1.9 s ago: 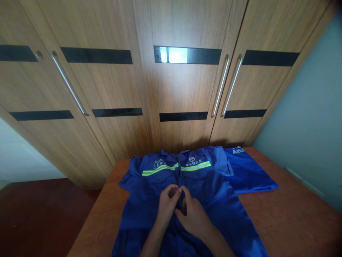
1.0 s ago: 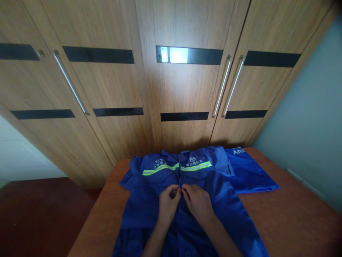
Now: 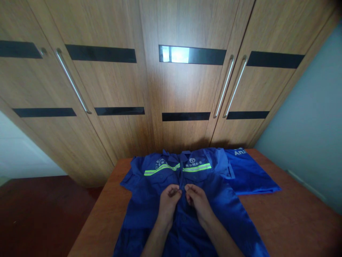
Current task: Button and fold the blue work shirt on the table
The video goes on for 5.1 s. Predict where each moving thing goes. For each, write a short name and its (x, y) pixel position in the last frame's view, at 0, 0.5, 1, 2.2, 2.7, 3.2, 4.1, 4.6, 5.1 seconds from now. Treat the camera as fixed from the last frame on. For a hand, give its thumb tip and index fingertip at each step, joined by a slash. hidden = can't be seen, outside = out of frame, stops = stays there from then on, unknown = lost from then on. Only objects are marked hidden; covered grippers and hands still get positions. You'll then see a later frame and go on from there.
left hand: (182, 191)/(181, 189) (183, 195)/(187, 194) (179, 170)/(180, 169) (179, 172)/(181, 171) (180, 175)/(183, 174) (182, 173)/(181, 174) (181, 173)/(181, 173) (180, 169)/(184, 164) (184, 170)/(183, 170)
right hand: (186, 186)/(186, 194) (186, 179)/(186, 180) (191, 171)/(188, 171) (185, 177)/(181, 172) (184, 181)/(180, 173) (180, 186)/(178, 170) (186, 170)/(184, 175) (188, 167)/(191, 171) (190, 165)/(194, 170)

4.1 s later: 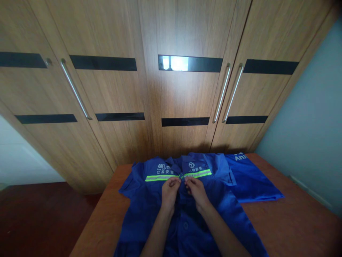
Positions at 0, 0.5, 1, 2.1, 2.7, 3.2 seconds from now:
blue work shirt with reflective stripe: (184, 207) (184, 207) (185, 207) (177, 208) (175, 207) (176, 205)
left hand: (181, 180)/(181, 180) (180, 175)/(184, 170) (184, 176)/(183, 176) (157, 197)/(154, 183) (171, 169)/(168, 169) (172, 169)/(176, 163)
right hand: (186, 176)/(184, 182) (188, 174)/(191, 178) (190, 171)/(194, 177) (179, 185)/(177, 173) (182, 165)/(182, 159) (178, 162)/(177, 153)

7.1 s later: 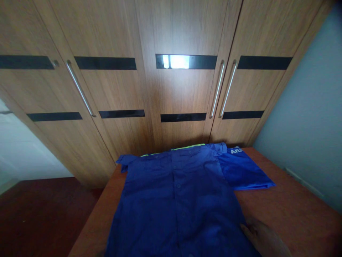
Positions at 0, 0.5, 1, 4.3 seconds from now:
blue work shirt with reflective stripe: (176, 198) (177, 202) (177, 203) (172, 205)
right hand: (244, 223)/(245, 232) (249, 234)/(247, 224) (231, 214)/(227, 203) (230, 205)/(227, 204)

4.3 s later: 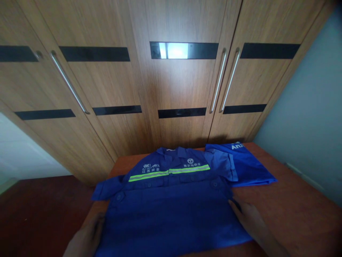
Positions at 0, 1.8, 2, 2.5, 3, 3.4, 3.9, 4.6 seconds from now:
left hand: (102, 220)/(106, 218) (102, 228)/(106, 219) (113, 223)/(115, 212) (170, 225)/(173, 203) (158, 208)/(160, 195) (167, 165)/(175, 161) (163, 169)/(166, 171) (158, 155)/(156, 154)
right hand: (231, 202)/(228, 201) (243, 211)/(239, 203) (234, 208)/(233, 199) (198, 216)/(196, 196) (208, 224)/(207, 208) (195, 208)/(188, 197) (183, 183)/(180, 172) (182, 183)/(178, 177)

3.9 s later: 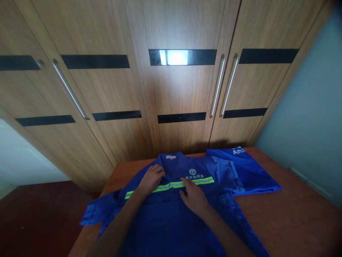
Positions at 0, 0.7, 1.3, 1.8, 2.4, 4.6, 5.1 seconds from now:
blue work shirt with reflective stripe: (172, 211) (172, 210) (172, 207) (171, 211) (166, 213) (163, 217) (165, 215)
left hand: (163, 176)/(165, 178) (158, 161)/(156, 160) (164, 165)/(163, 158) (191, 223)/(195, 201) (184, 226)/(189, 203) unknown
right hand: (183, 192)/(180, 179) (182, 191)/(178, 184) (199, 178)/(196, 172) (237, 165)/(235, 166) (228, 166)/(229, 168) (208, 220)/(201, 201) (208, 219)/(201, 201)

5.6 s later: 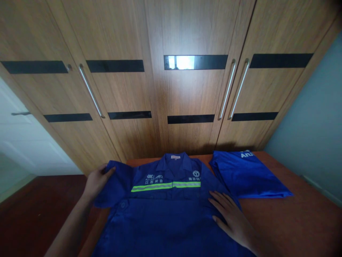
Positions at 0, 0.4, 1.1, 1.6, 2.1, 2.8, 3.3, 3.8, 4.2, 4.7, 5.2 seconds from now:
left hand: (118, 168)/(117, 169) (146, 214)/(149, 202) (138, 201)/(136, 188) (146, 188)/(146, 177) (146, 177)/(144, 169) (151, 201)/(152, 195) (149, 201)/(151, 199) (149, 206)/(153, 205) (150, 185)/(149, 178) (150, 178)/(147, 169) unknown
right hand: (215, 217)/(208, 200) (214, 218)/(208, 201) (206, 202)/(202, 189) (202, 181)/(201, 172) (203, 175)/(202, 169) (202, 205)/(197, 194) (207, 202)/(201, 201) (206, 204)/(200, 202) (205, 181)/(201, 175) (203, 175)/(201, 168) unknown

